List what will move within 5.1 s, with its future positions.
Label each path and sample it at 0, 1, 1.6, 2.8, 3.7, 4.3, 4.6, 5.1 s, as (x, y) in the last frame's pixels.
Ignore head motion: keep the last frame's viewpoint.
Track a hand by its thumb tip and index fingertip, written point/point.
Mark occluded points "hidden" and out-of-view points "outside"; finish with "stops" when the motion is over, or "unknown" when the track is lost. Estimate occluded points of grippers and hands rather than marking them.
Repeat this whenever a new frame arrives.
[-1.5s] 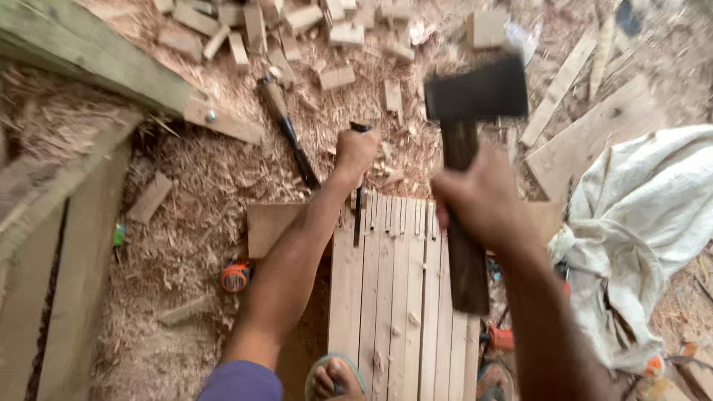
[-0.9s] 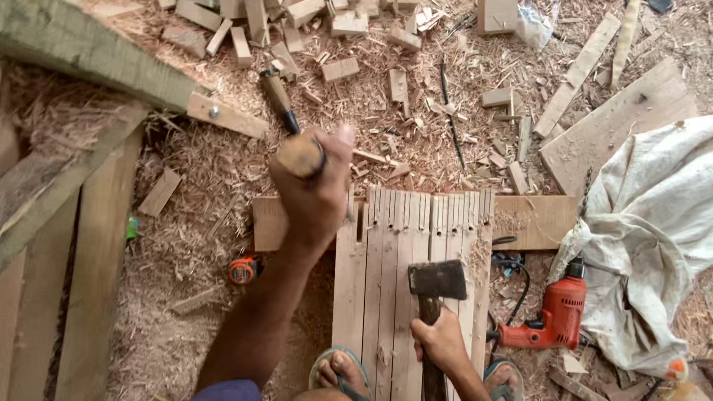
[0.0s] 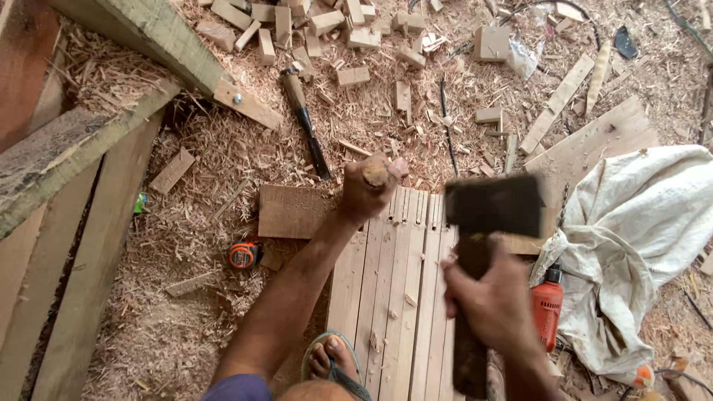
hatchet with dark wooden handle: (476, 256) (451, 219) (441, 204) (462, 117) (433, 145) (416, 294) stops
narrow chisel with round wooden handle: (373, 187) (368, 190) (376, 141) (371, 149) (367, 149) (365, 162) (292, 131) (334, 197)
left hand: (397, 166)/(396, 179) (406, 122)/(404, 138) (403, 100)/(401, 119) (394, 123)/(391, 134) (388, 131)/(387, 141) (383, 142)/(383, 147) (325, 104)/(321, 130) (352, 179)/(351, 197)
right hand: (448, 265)/(459, 262) (437, 233)/(442, 215) (425, 233)/(437, 208) (421, 158)/(434, 144) (419, 172)/(428, 164) (399, 301)/(403, 313) (398, 302)/(400, 319) (396, 297)/(400, 304)

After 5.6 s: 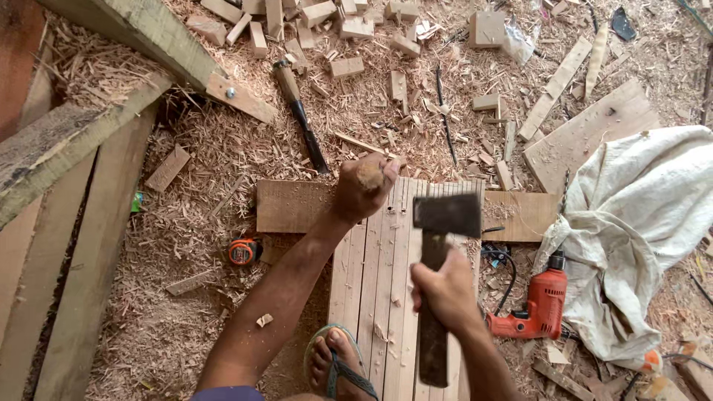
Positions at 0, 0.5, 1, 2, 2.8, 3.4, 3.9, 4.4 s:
hatchet with dark wooden handle: (435, 262) (400, 217) (410, 187) (407, 124) (460, 96) (454, 73) (444, 59) (450, 185)
narrow chisel with round wooden handle: (369, 186) (359, 196) (367, 182) (374, 152) (368, 136) (366, 147) (362, 141) (369, 150)
left hand: (392, 165)/(389, 181) (399, 160)/(398, 159) (396, 142)/(394, 156) (396, 125)/(397, 135) (386, 105)/(387, 117) (383, 116)/(382, 129) (379, 110)/(380, 127) (382, 122)/(384, 130)
right hand: (414, 267)/(423, 261) (397, 227)/(406, 203) (403, 204)/(414, 183) (402, 138)/(408, 129) (433, 129)/(445, 117) (419, 110)/(431, 100) (413, 104)/(424, 98) (440, 204)/(447, 203)

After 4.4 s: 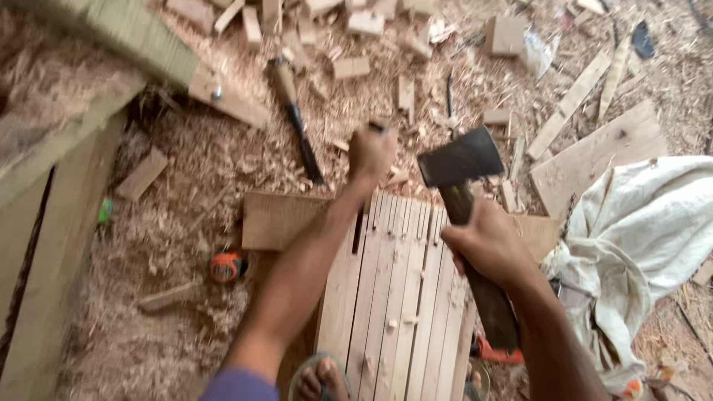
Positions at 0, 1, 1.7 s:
hatchet with dark wooden handle: (461, 212) (402, 156) (441, 283)
narrow chisel with round wooden handle: (372, 159) (365, 179) (315, 180)
left hand: (388, 130)/(390, 139) (392, 156)/(387, 160) (342, 140)/(338, 176)
right hand: (449, 232)/(456, 230) (407, 177)/(408, 159) (421, 287)/(427, 293)

